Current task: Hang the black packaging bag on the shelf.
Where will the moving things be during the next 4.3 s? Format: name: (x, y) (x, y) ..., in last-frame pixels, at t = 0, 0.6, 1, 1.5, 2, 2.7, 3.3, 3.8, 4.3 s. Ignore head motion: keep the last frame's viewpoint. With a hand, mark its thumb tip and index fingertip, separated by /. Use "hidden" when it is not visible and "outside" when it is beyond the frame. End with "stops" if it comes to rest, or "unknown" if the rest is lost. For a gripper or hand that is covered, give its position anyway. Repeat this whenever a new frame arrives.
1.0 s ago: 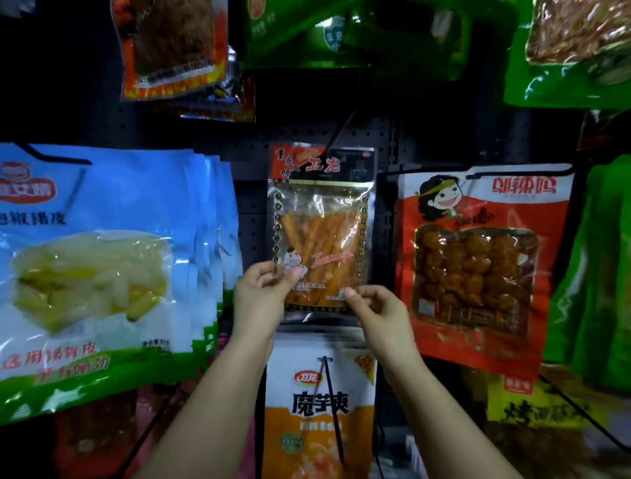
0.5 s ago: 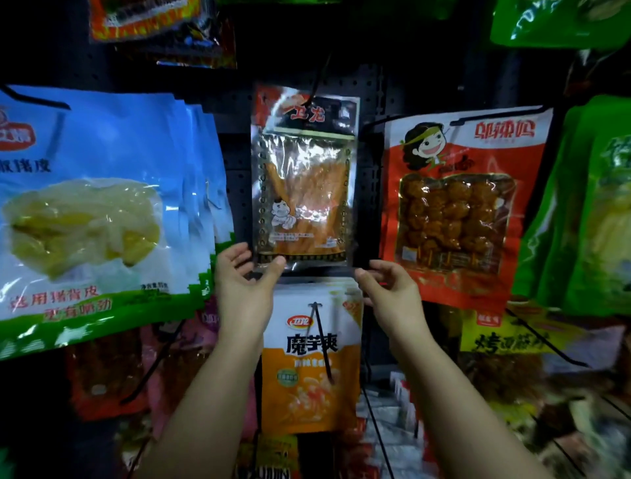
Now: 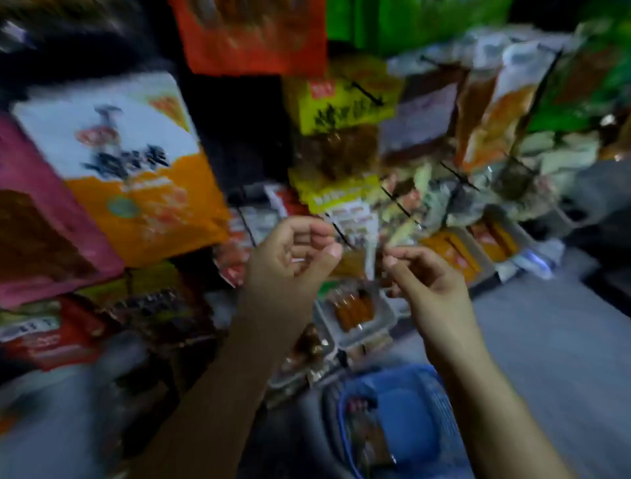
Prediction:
clear spicy-strip packet with black and red top: hidden hidden hidden (371, 445) (378, 439) (386, 415) (360, 345) (185, 186) outside
clear spicy-strip packet with black and red top: (369, 435) (369, 435) (369, 435) (405, 431) (412, 435) (417, 428) (442, 373) (325, 196) (132, 106)
left hand: (340, 246)/(335, 235) (373, 444)/(375, 441) (374, 428)/(377, 431) (377, 423)/(376, 420) (380, 438)/(377, 427) (384, 412)/(387, 412) (347, 333)/(360, 336) (128, 161)/(160, 148) outside
right hand: (383, 261)/(381, 258) (414, 454)/(414, 453) (396, 431)/(401, 429) (409, 430)/(413, 436) (419, 432)/(423, 439) (421, 431)/(421, 432) (455, 368)/(453, 376) (356, 159)/(374, 200) outside/(131, 14)

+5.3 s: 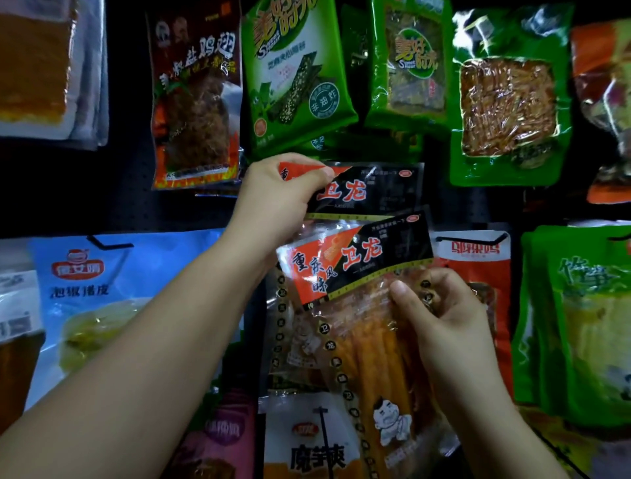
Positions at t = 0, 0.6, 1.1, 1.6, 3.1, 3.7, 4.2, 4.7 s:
clear spicy-strip packet with black and red top: (330, 267) (324, 289) (313, 287) (309, 291) hidden hidden hidden hidden
clear spicy-strip packet with black and red top: (380, 351) (365, 364) (347, 355) (358, 355) (333, 303) (325, 303) (317, 298) (318, 292)
left hand: (333, 168)/(333, 172) (323, 201)/(316, 202) (301, 237)/(296, 231) (295, 243)/(282, 235) (300, 196)/(302, 203) (294, 241)/(296, 251) (290, 242)/(288, 256) (314, 353)/(281, 315)
right hand: (394, 282)/(402, 289) (377, 300)/(387, 303) (361, 295)/(369, 303) (375, 302)/(379, 307) (370, 200)/(369, 207) (364, 247)/(355, 268) (348, 246)/(353, 273) (339, 351)/(364, 310)

